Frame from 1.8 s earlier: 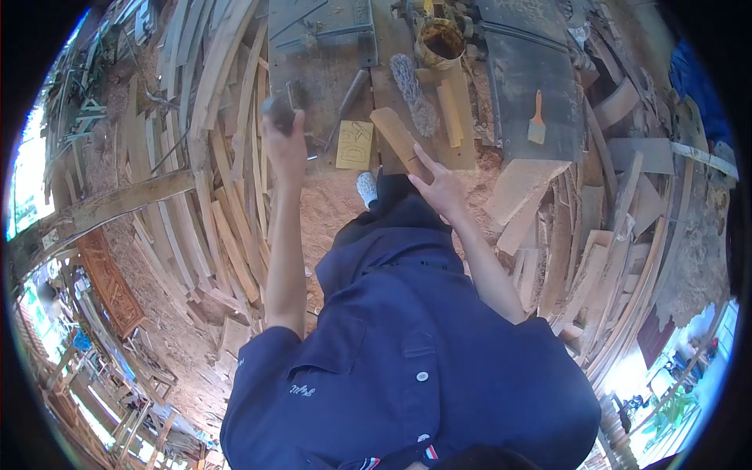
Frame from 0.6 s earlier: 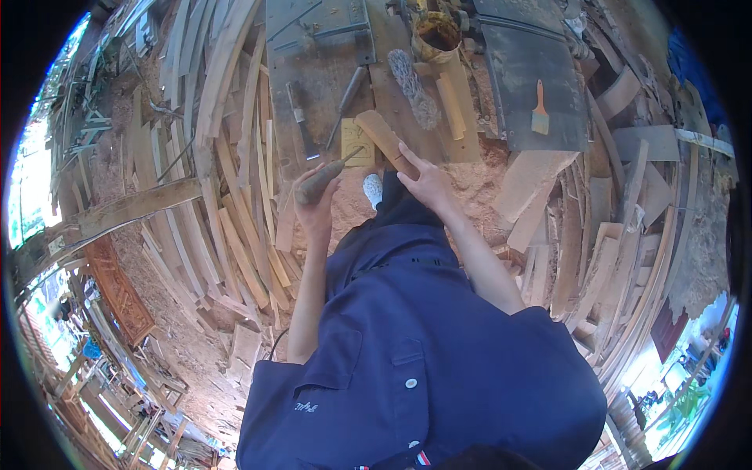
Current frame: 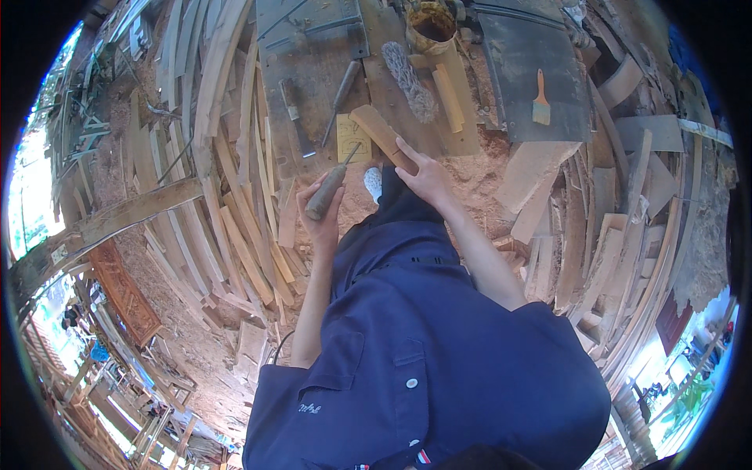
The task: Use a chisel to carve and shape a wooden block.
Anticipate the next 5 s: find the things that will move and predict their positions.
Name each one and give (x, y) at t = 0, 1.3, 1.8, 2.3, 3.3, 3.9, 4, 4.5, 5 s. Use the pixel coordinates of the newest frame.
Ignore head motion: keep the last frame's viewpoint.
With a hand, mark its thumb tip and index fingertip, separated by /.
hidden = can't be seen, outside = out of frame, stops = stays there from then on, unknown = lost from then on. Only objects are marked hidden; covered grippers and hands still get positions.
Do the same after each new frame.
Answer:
narrow chisel with thick wooden handle: (330, 184) (333, 182) (333, 183) (338, 188) (348, 168) (348, 170) (348, 173) (328, 188) (332, 186)
flat wooden mallet stick: (383, 139) (383, 138) (384, 138) (383, 139) (352, 252) (372, 131) (370, 114) (382, 134) (382, 135)
left hand: (342, 189)/(320, 185) (346, 187)/(324, 183) (344, 188)/(323, 182) (350, 195)/(328, 190) (364, 169)/(348, 159) (359, 169)/(343, 157) (360, 173)/(344, 162) (343, 192)/(324, 181) (345, 189)/(326, 178)
right hand: (398, 170)/(398, 137) (398, 170)/(398, 137) (397, 170)/(398, 137) (397, 172)/(398, 139) (412, 237)/(391, 225) (401, 185)/(395, 142) (398, 160)/(394, 121) (405, 163)/(397, 134) (404, 164)/(395, 136)

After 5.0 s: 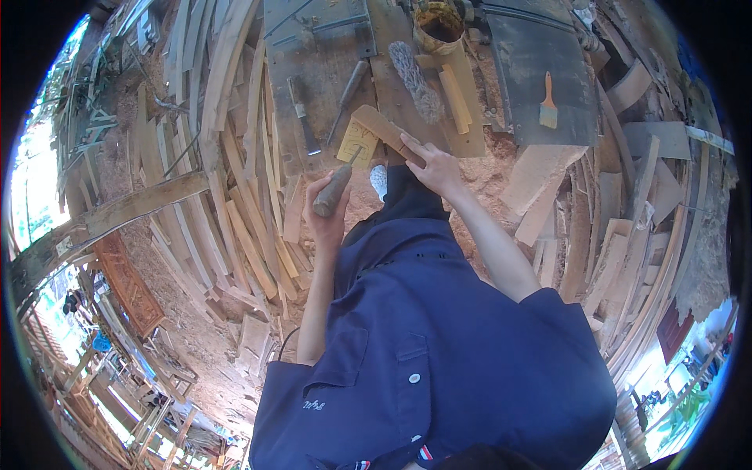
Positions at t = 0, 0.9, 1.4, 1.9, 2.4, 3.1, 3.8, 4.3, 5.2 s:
narrow chisel with thick wooden handle: (336, 184) (323, 179) (317, 174) (310, 168) (310, 160) (309, 159) (308, 156) (310, 157) hidden
flat wooden mallet stick: (388, 134) (387, 134) (385, 134) (386, 135) (387, 134) (387, 134) (387, 133) (388, 134) (297, 176)
left hand: (349, 188)/(331, 177) (332, 186)/(316, 171) (322, 184)/(307, 168) (313, 179)/(301, 161) (309, 172)/(300, 155) (308, 169)/(298, 151) (307, 168)/(298, 150) (308, 168)/(299, 151) (328, 165)/(324, 144)
right hand: (409, 164)/(401, 135) (407, 165)/(402, 135) (405, 165)/(400, 135) (406, 165)/(401, 136) (405, 165)/(401, 136) (406, 166)/(402, 136) (406, 165)/(402, 134) (406, 166)/(402, 136) (369, 207)/(342, 169)

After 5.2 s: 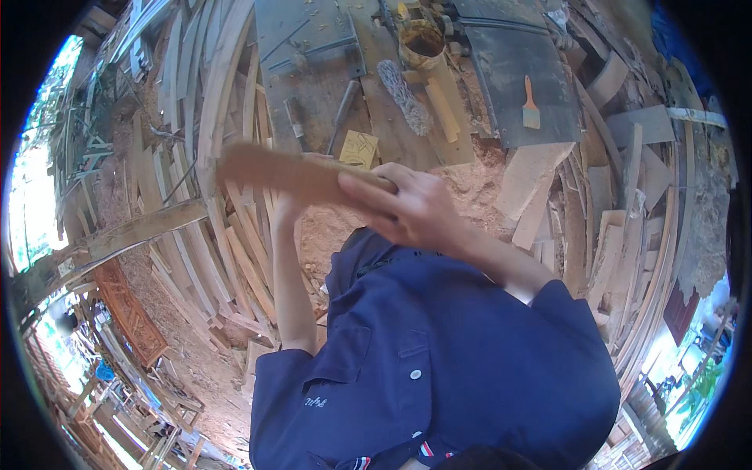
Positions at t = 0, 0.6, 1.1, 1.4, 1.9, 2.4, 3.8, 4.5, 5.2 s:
narrow chisel with thick wooden handle: hidden hidden (338, 169) (323, 174) (316, 186) (318, 209) (328, 187) (322, 194) (316, 198)
flat wooden mallet stick: (308, 180) (322, 190) (374, 133) (387, 150) (395, 137) (402, 131) (407, 133) (389, 133) (388, 133)
left hand: (329, 178)/(325, 159) (346, 171)/(347, 156) (350, 176)/(341, 159) (336, 175)/(325, 159) (331, 177)/(319, 178) (315, 198)/(309, 206) (339, 183)/(317, 186) (329, 193)/(310, 196) (314, 202)/(303, 199)
right hand: (374, 208)/(350, 171) (385, 229)/(365, 196) (401, 172)/(395, 135) (414, 177)/(402, 147) (423, 162)/(410, 132) (432, 150)/(414, 121) (438, 152)/(422, 125) (421, 150)/(403, 123) (422, 150)/(403, 123)

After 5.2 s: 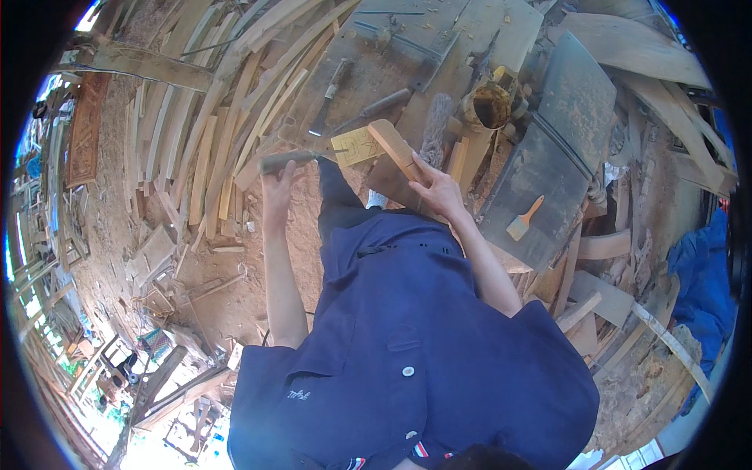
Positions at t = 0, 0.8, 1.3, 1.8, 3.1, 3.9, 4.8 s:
flat wooden mallet stick: (396, 150) (328, 129) (340, 163) (389, 156) (387, 155) (386, 154) (381, 154)
left hand: (293, 161)/(286, 150) (322, 156)/(311, 142) (336, 161)/(327, 144) (304, 166)/(292, 151) (304, 168)/(292, 155) (298, 170)/(285, 156) (308, 169)/(300, 157)
right hand: (411, 185)/(414, 152) (380, 195)/(381, 143) (384, 209)/(368, 170) (410, 187)/(404, 156) stops

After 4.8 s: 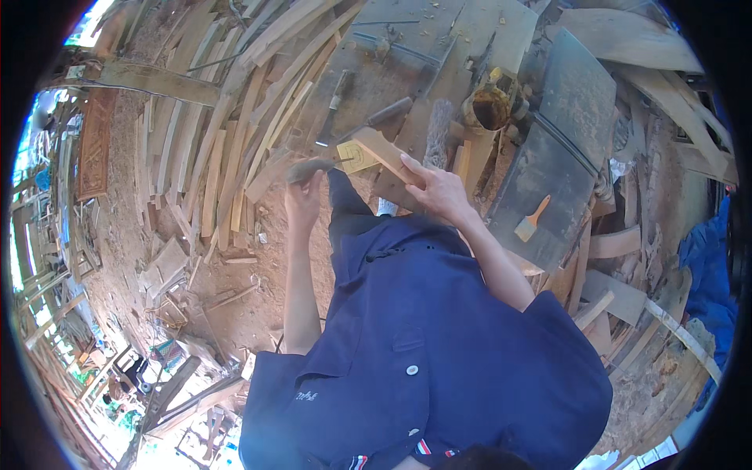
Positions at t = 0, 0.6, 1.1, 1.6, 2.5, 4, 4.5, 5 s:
narrow chisel with thick wooden handle: (313, 168) (313, 170) (313, 172) (310, 167) (317, 171) (334, 180) stops
flat wooden mallet stick: (388, 156) (340, 169) (395, 156) (400, 164) (417, 170) (420, 176) stops
left hand: (318, 172)/(309, 160) (344, 169)/(334, 159) (318, 175)/(307, 162) (320, 167)/(302, 155) (324, 166)/(308, 171) (328, 188)/(319, 185) stops
right hand: (412, 188)/(405, 155) (386, 206)/(369, 172) (414, 187)/(408, 156) (417, 195)/(414, 164) (433, 201)/(433, 169) (437, 207)/(437, 176) stops

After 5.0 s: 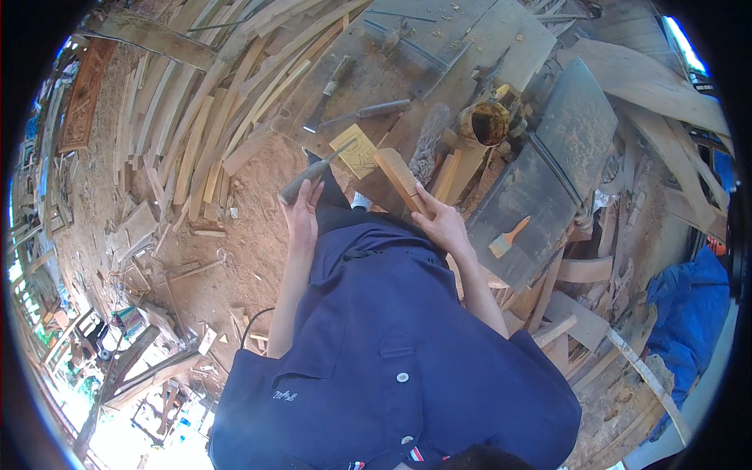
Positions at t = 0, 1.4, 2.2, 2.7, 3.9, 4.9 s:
narrow chisel with thick wooden handle: (313, 174) hidden (327, 125) (315, 149) (305, 160) (310, 162)
flat wooden mallet stick: (402, 182) (369, 135) (403, 158) (397, 176) stops
left hand: (306, 183)/(296, 178) (362, 151)/(347, 134) (346, 131)/(333, 122) (328, 151)/(317, 139) (304, 163)/(301, 157) (313, 162)/(304, 158)
right hand: (415, 217)/(419, 183) (404, 208)/(413, 158) (417, 199)/(423, 162) (413, 213)/(411, 181) stops

